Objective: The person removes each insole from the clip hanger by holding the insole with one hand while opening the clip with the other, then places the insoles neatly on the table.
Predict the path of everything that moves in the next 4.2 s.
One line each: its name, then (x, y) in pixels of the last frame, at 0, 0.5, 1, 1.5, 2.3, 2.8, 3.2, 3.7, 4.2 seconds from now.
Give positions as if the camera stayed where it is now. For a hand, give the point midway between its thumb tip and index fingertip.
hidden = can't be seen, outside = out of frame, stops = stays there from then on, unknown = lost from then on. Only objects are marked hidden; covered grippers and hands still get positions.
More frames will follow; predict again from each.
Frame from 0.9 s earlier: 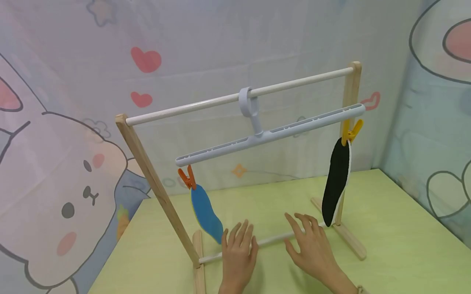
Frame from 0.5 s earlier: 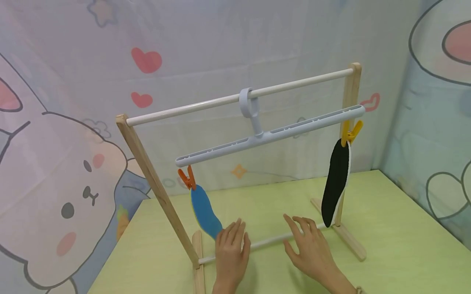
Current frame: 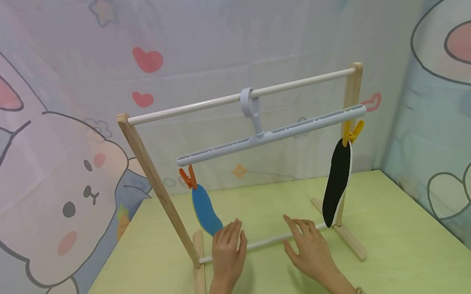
left hand: (241, 221) (237, 219) (232, 215) (226, 212) (220, 209) (216, 209) (212, 208) stops
right hand: (279, 223) (279, 223) (275, 220) (273, 219) (268, 219) (267, 221) unknown

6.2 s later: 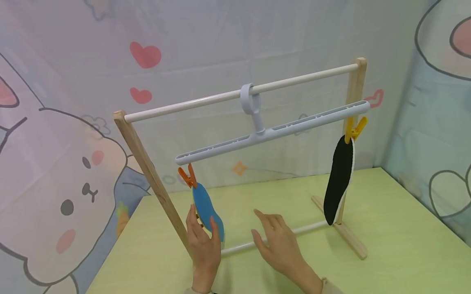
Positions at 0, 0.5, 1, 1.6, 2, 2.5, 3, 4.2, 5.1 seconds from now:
right hand: (250, 216) (247, 214) (244, 209) (242, 205) (239, 204) (235, 203) (231, 201) (224, 198) (221, 195)

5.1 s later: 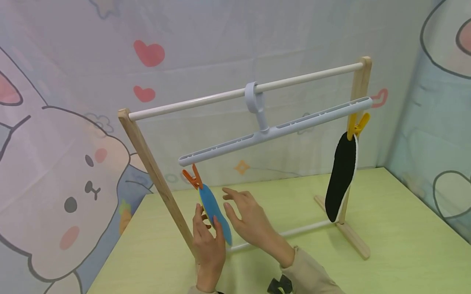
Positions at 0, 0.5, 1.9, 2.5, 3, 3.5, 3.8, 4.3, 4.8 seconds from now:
right hand: (223, 194) (220, 193) (216, 185) (214, 179) (211, 179) (207, 178) (204, 178) (200, 178) (198, 178)

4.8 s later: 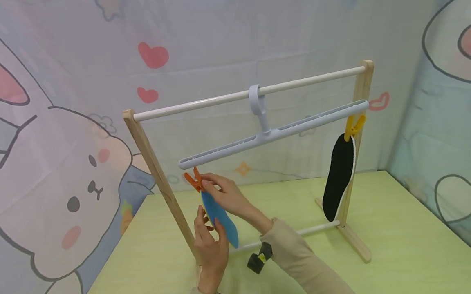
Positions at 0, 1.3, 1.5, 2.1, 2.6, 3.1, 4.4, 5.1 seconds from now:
right hand: (200, 179) (199, 174) (198, 173) stops

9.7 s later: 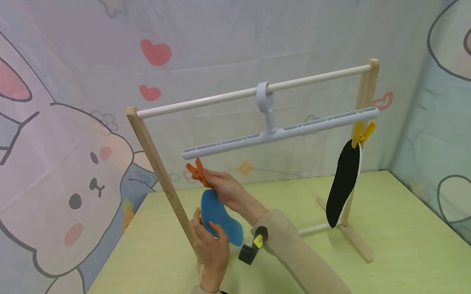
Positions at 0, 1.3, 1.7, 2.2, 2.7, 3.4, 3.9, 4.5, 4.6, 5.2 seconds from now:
orange clip: (199, 174) (177, 163) stops
left hand: (206, 211) (206, 210) (207, 210) (207, 210) (207, 210) (207, 210) (208, 208) (207, 207) (207, 207) (209, 199)
right hand: (199, 170) (208, 174) (210, 175) (213, 177) (218, 179) (231, 183) (242, 195) (257, 201) (258, 201) (266, 199)

